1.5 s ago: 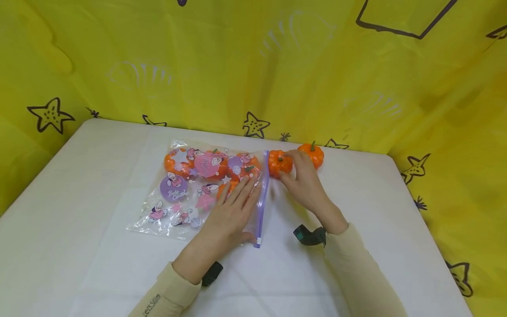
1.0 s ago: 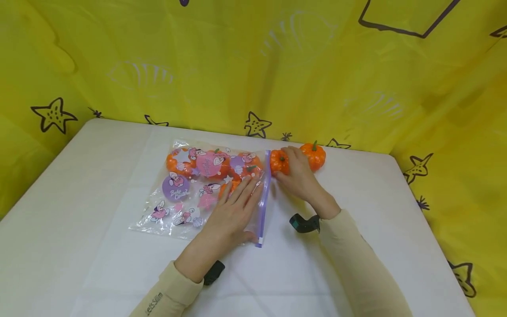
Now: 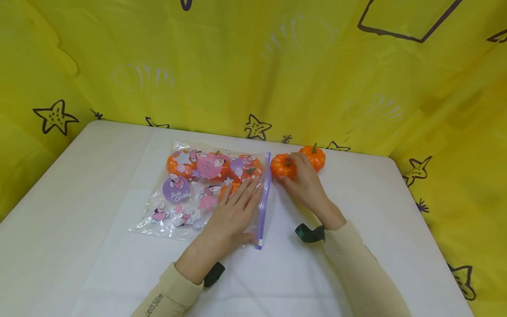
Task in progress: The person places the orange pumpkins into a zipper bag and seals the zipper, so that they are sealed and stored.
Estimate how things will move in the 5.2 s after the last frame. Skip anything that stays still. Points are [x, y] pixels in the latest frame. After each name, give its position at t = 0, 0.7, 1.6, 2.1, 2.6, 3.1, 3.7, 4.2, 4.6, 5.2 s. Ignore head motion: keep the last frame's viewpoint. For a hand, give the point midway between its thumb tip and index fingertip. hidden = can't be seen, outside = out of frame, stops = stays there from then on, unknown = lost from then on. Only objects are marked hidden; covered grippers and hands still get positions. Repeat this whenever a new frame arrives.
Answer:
small orange pumpkin: [284, 167] [287, 183] [274, 199] [267, 205] [264, 204] [258, 204] hidden hidden hidden hidden
right hand: [286, 168] [291, 184] [275, 199] [268, 203] [282, 205] [276, 207] [269, 210] [262, 212] [274, 204] [293, 184]

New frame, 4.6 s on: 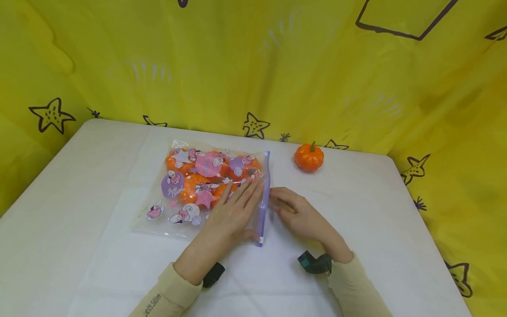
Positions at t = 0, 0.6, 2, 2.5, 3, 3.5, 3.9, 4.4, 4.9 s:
small orange pumpkin: [309, 158] [309, 158] [307, 156] [306, 156] [306, 156] [307, 156] [306, 157] [305, 163] [301, 173]
right hand: [273, 202] [292, 182] [303, 153] [303, 155] [303, 156] [304, 156] [305, 157] [304, 164] [299, 172]

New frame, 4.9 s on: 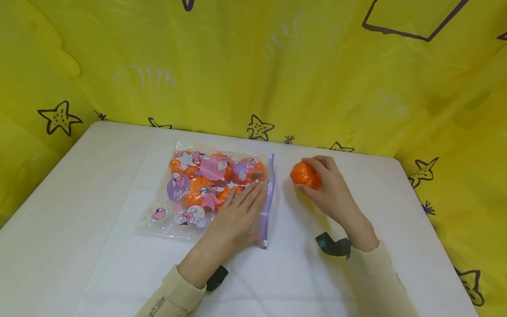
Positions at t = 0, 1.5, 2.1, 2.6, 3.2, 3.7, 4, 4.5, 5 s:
small orange pumpkin: [306, 176] [285, 200] [277, 204] [272, 209] [267, 208] [259, 212] hidden hidden hidden
right hand: [304, 175] [284, 196] [279, 201] [279, 207] [283, 208] [276, 212] [272, 216] stops

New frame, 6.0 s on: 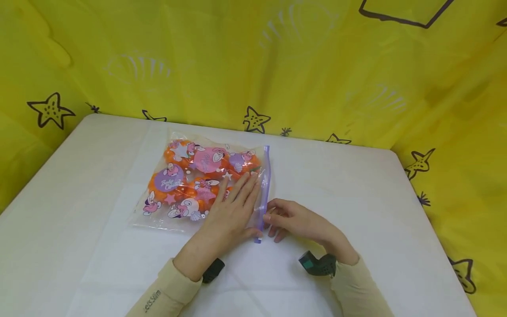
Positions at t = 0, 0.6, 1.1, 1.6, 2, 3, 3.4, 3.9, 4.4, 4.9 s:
right hand: [267, 219] [266, 216] [268, 212] [268, 210] [261, 217] [263, 238] [265, 234] [265, 227] [266, 217] [275, 205]

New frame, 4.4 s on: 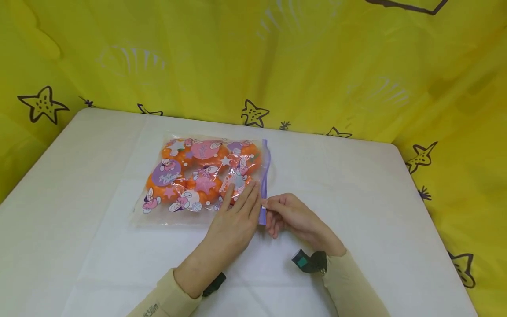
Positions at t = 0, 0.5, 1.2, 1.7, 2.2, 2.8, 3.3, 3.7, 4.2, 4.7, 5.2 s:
clear printed zipper bag with purple seal: [206, 180] [211, 185] [207, 184] [207, 183] [207, 184] [211, 175] [229, 163] [242, 170] [245, 157] [246, 155] [250, 161]
left hand: [260, 208] [268, 210] [261, 210] [261, 211] [262, 213] [267, 200] [233, 143] [212, 118] [212, 127] [227, 132] [234, 135]
right hand: [266, 213] [274, 201] [271, 209] [267, 199] [264, 197] [270, 182] [273, 153] [274, 131] [291, 126] [281, 142] [283, 143]

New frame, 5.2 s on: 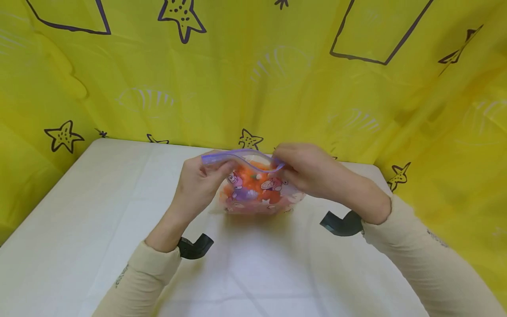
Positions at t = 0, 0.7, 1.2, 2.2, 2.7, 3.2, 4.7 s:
clear printed zipper bag with purple seal: [255, 183] [256, 194] [258, 201] [263, 184] [256, 184] [251, 195] [247, 203]
left hand: [242, 162] [237, 157] [234, 170] [217, 191] [204, 179] [212, 177] [293, 238]
right hand: [282, 168] [289, 172] [290, 170] [307, 157] [313, 168] [301, 193] [298, 201]

